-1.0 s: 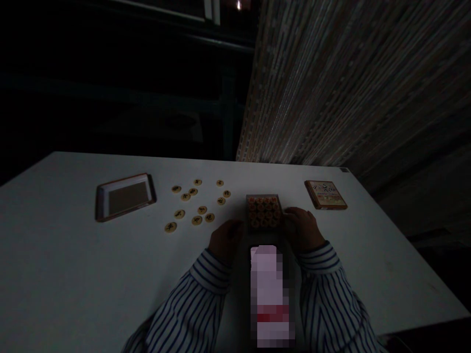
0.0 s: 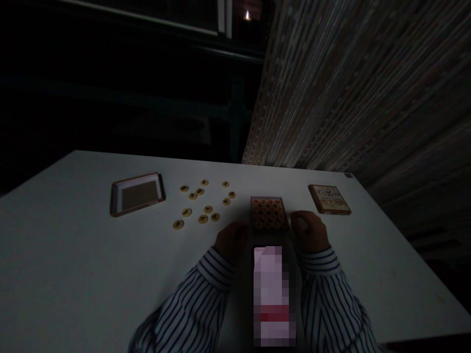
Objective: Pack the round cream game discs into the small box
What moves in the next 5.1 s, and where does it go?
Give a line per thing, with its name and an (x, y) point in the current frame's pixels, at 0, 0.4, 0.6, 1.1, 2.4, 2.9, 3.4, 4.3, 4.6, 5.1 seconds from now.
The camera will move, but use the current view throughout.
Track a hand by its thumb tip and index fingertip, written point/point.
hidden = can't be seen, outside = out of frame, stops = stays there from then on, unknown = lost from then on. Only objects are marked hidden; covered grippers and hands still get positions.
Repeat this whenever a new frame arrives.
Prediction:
round cream game disc: (203, 220) (203, 220) (203, 220) (203, 220) (203, 217) (203, 215) (220, 215) (249, 207) hidden hidden
left hand: (247, 230)/(249, 228) (236, 229)/(238, 227) (216, 223)/(217, 219) (205, 224)/(202, 215) (206, 220)/(201, 212) (208, 218)/(203, 212) (228, 219)/(223, 215) (249, 209)/(248, 208) (248, 208)/(247, 206) (251, 211)/(252, 208)
right hand: (294, 219)/(291, 217) (286, 221)/(282, 217) (268, 220)/(265, 219) (232, 225)/(227, 221) (235, 217)/(230, 210) (250, 211)/(244, 203) (255, 207)/(250, 200) (258, 208)/(251, 201) (255, 213)/(248, 204) (255, 214)/(252, 208)

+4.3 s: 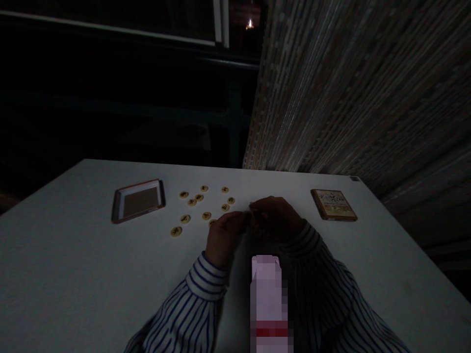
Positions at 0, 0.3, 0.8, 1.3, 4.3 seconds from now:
right hand: (256, 215)/(249, 208) (252, 221)/(246, 211) (253, 222)/(250, 215) (256, 221)/(255, 215) (255, 226)/(256, 222)

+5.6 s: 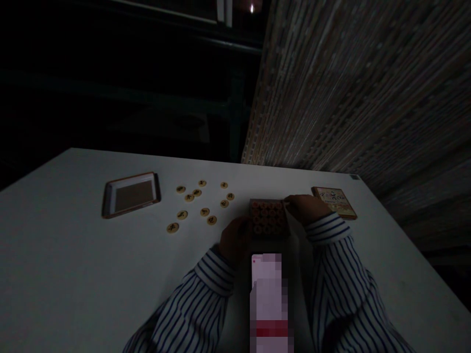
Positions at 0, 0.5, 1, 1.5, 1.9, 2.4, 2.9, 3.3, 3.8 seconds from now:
left hand: (251, 225)/(251, 219) (259, 237)/(257, 218) (256, 234)/(256, 219) (257, 231)/(257, 219) (257, 233)/(257, 219) (219, 217)/(220, 206) (203, 216)/(204, 208) stops
right hand: (288, 207)/(284, 202) (287, 212)/(285, 208) (286, 214)/(284, 210) (287, 215)/(284, 210) (287, 213)/(286, 208) (276, 205)/(272, 202) (241, 211)/(239, 206) (226, 218)/(223, 214) (227, 218)/(223, 212)

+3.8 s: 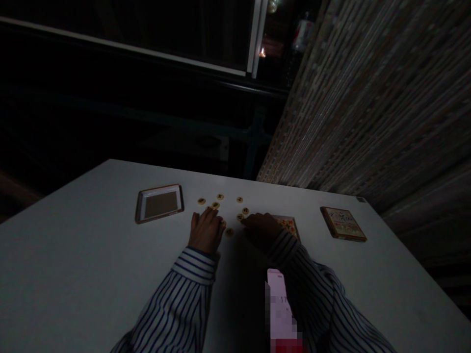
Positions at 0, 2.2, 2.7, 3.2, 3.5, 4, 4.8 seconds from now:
round cream game disc: (224, 225) (264, 225) stops
left hand: (223, 225)/(224, 221) (267, 230)/(266, 223) (267, 231)/(270, 221) (269, 229)/(265, 220) (268, 229)/(262, 222) (266, 226)/(263, 221) (265, 225)/(264, 221)
right hand: (246, 230)/(242, 224) (277, 227)/(273, 225) (273, 225)/(268, 223) (273, 226)/(269, 227) (276, 225)/(272, 227) (273, 229)/(270, 230) (271, 229)/(270, 228)

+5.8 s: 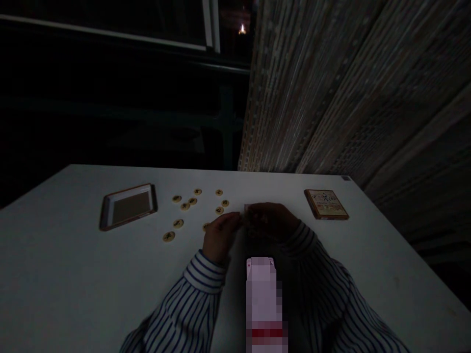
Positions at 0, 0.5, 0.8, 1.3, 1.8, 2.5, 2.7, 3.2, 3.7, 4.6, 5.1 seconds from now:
left hand: (239, 217)/(239, 215) (244, 225)/(244, 221) (245, 227)/(245, 222) (246, 227)/(245, 223) (245, 227)/(244, 223) (244, 227)/(244, 223) (244, 227)/(243, 224) (244, 228)/(244, 223) (244, 228)/(244, 224) (244, 231)/(244, 226) (249, 241)/(251, 228)
right hand: (250, 219)/(248, 216) (267, 221)/(265, 217) (262, 226)/(262, 222) (260, 230)/(260, 225) unknown

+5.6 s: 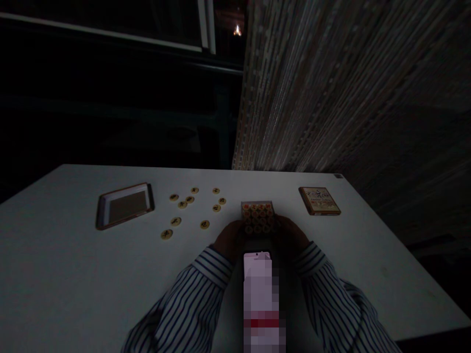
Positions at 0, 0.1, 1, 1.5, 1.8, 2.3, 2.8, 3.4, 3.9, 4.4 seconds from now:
round cream game disc: (176, 222) (176, 222) (176, 222) (176, 222) (176, 222) (176, 222) (176, 222) (177, 224) (176, 218) (190, 219)
left hand: (245, 234)/(249, 223) (246, 233)/(248, 223) (244, 237)/(247, 223) (245, 235)/(247, 223) (242, 231)/(242, 223) (189, 220)/(189, 215) (179, 228)/(172, 218) (178, 226)/(175, 220) (177, 221)/(175, 213) (193, 224)/(189, 213)

